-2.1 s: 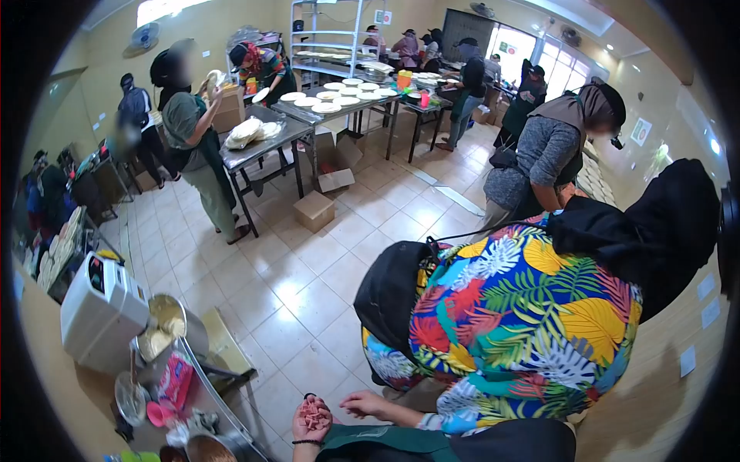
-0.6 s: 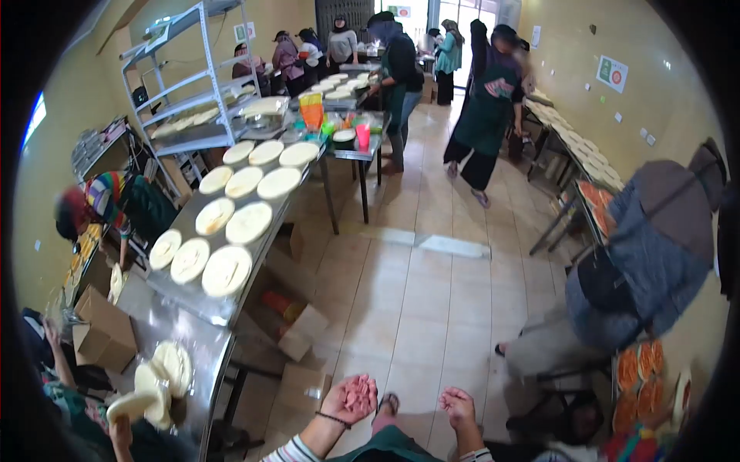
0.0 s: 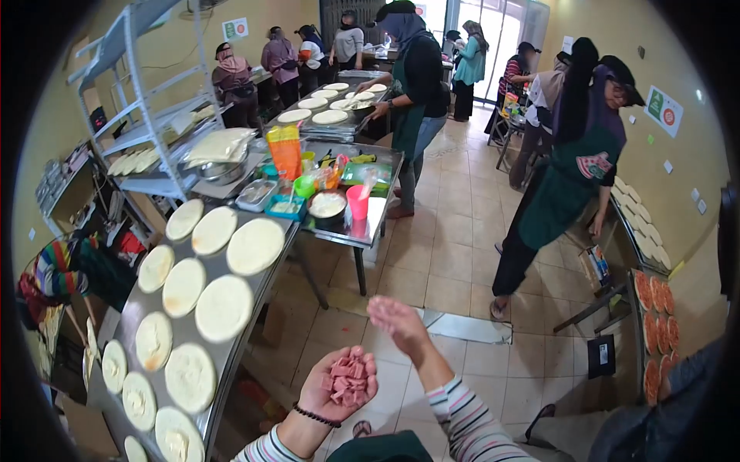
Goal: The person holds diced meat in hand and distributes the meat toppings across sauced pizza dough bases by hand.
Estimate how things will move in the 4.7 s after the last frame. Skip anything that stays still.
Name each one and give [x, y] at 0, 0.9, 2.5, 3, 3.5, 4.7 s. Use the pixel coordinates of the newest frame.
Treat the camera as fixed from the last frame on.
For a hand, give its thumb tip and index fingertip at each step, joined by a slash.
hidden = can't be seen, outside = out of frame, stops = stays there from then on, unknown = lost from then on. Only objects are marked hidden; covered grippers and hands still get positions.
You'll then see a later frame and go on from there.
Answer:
handful of diced pink meat: [348, 379] [407, 87] [410, 114] hidden hidden [518, 435]
left hand: [345, 352]/[355, 353] [402, 84]/[409, 81] [402, 111]/[408, 109] unknown
right hand: [384, 310]/[377, 301] [410, 56]/[409, 51] [415, 99]/[412, 99] unknown

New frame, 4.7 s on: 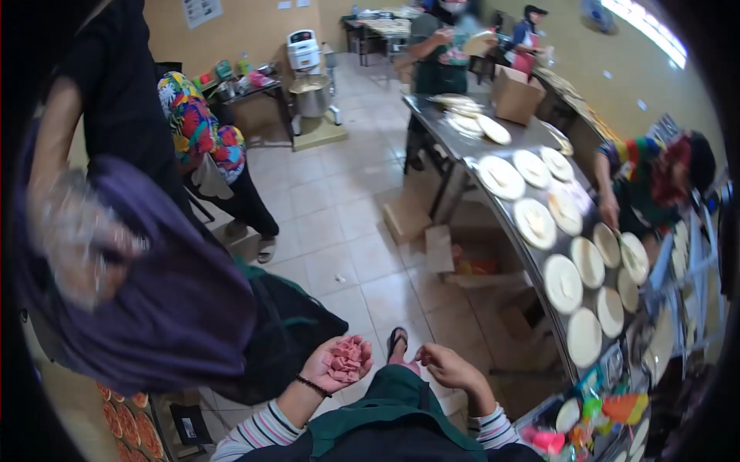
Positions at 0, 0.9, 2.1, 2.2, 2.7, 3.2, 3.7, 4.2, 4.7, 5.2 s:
handful of diced pink meat: [346, 359] [278, 108] [178, 108] [170, 113] [149, 142] [158, 138] [160, 135] [161, 137] [153, 150] [145, 158]
left hand: [350, 337]/[358, 339] [274, 105]/[278, 101] [172, 113]/[173, 110] [165, 118]/[165, 116] [147, 149]/[145, 147] [162, 139]/[159, 140] [164, 137]/[161, 139] [164, 140]/[161, 141] [156, 151]/[153, 154] [147, 160]/[143, 164]
right hand: [432, 361]/[421, 355] [355, 173]/[356, 174] [193, 105]/[193, 106] [179, 114]/[179, 114] [142, 165]/[142, 168] [150, 180]/[150, 181] [148, 172]/[149, 175] [149, 170]/[149, 171] [148, 184]/[148, 186] [142, 161]/[144, 162]

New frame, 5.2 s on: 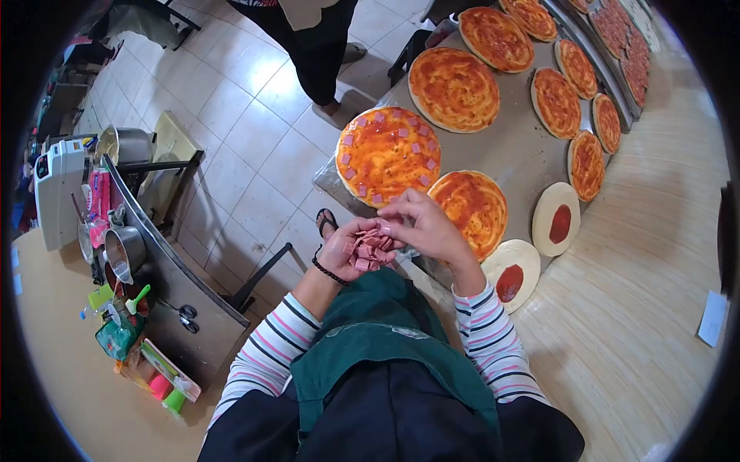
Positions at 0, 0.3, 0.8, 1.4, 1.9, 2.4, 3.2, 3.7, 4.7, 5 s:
handful of diced pink meat: [371, 248] [377, 255] [363, 241] [354, 234] [374, 225] [407, 247] [400, 232] [414, 235] [362, 233] [355, 225]
left hand: [369, 220]/[394, 224] [379, 232]/[402, 231] [366, 216]/[385, 217] [352, 203]/[378, 208] [374, 199]/[397, 199] [405, 221]/[414, 225] [391, 207]/[398, 210] [405, 214]/[409, 212] [354, 208]/[360, 206] [347, 202]/[357, 199]
right hand: [390, 223]/[388, 212] [407, 214]/[406, 209] [395, 195]/[397, 188] [404, 176]/[405, 173] [399, 203]/[399, 197] [418, 226]/[420, 221] [400, 212]/[400, 206] [420, 217]/[420, 211] [374, 187]/[374, 184] [364, 179]/[370, 174]

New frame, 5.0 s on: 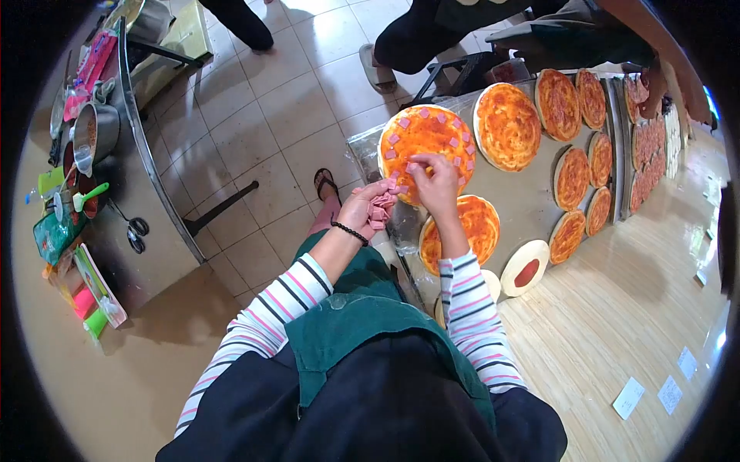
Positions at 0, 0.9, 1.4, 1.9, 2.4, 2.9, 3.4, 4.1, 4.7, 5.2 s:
handful of diced pink meat: [380, 208] [395, 175] [388, 176] [380, 170] [392, 168] [397, 179] [390, 191] [390, 203] [390, 204] [389, 193]
left hand: [384, 183]/[393, 184] [403, 147]/[414, 149] [402, 152]/[410, 159] [394, 146]/[403, 148] [405, 152]/[414, 153] [413, 161]/[418, 165] [409, 171]/[412, 173] [407, 184]/[412, 186] [407, 186]/[412, 187] [406, 178]/[404, 176]
right hand: [410, 170]/[416, 167] [420, 157]/[420, 150] [422, 144]/[423, 144] [415, 144]/[415, 139] [439, 132]/[441, 131] [422, 164]/[423, 158] [454, 158]/[454, 156] [431, 177]/[432, 176] [441, 171]/[446, 172] [428, 160]/[428, 157]

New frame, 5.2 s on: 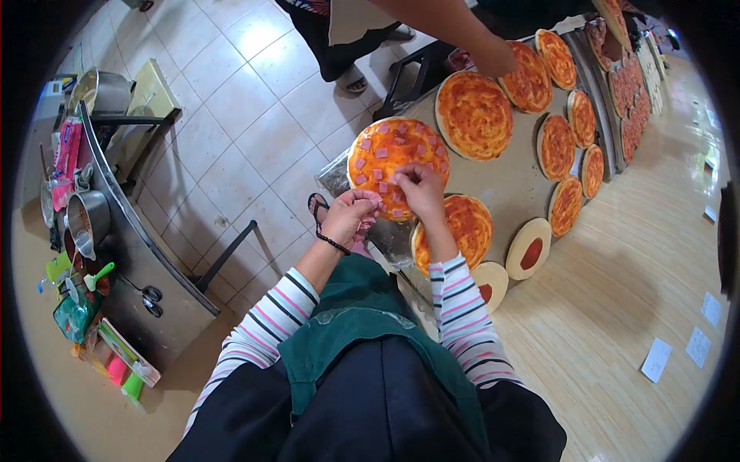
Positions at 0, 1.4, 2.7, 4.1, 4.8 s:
handful of diced pink meat: [365, 219] [377, 224] [359, 224] [325, 225] [317, 225]
left hand: [378, 201]/[376, 198] [381, 197]/[396, 199] [371, 199]/[378, 201] [330, 201]/[335, 204] [318, 200]/[326, 201]
right hand: [396, 177]/[396, 174] [404, 207]/[405, 200] [405, 173]/[407, 171] [344, 190]/[345, 186] [411, 142]/[417, 140]

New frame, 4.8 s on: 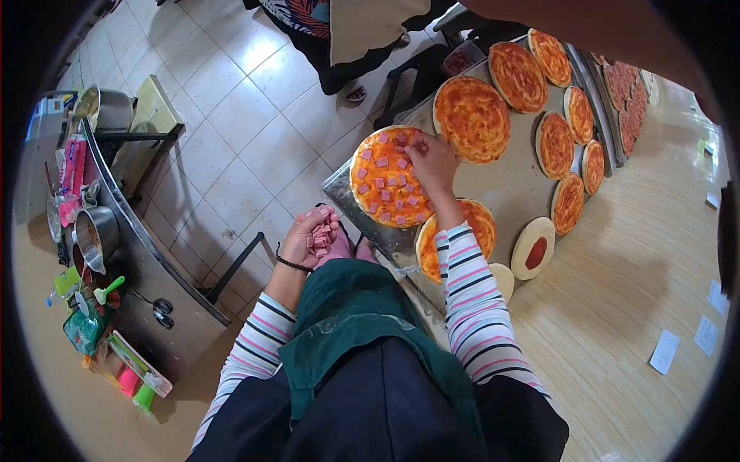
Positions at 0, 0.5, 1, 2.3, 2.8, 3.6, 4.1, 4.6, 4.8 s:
handful of diced pink meat: [323, 234] [380, 218] [469, 262] [475, 248] [479, 255] [475, 251] [474, 257] [463, 280] [467, 282]
left hand: [322, 211]/[330, 212] [376, 192]/[396, 193] [480, 240]/[489, 249] [487, 234]/[489, 238] [490, 242]/[492, 244] [487, 237]/[489, 239] [486, 244]/[488, 245] [475, 268]/[476, 271] [479, 273]/[480, 276]
right hand: [410, 150]/[416, 147] [409, 219]/[410, 205] [490, 253]/[491, 249] [502, 234]/[502, 233] [501, 249]/[500, 246] [500, 247]/[498, 251] [500, 245]/[499, 245] [485, 274]/[485, 272] [490, 280]/[489, 278]

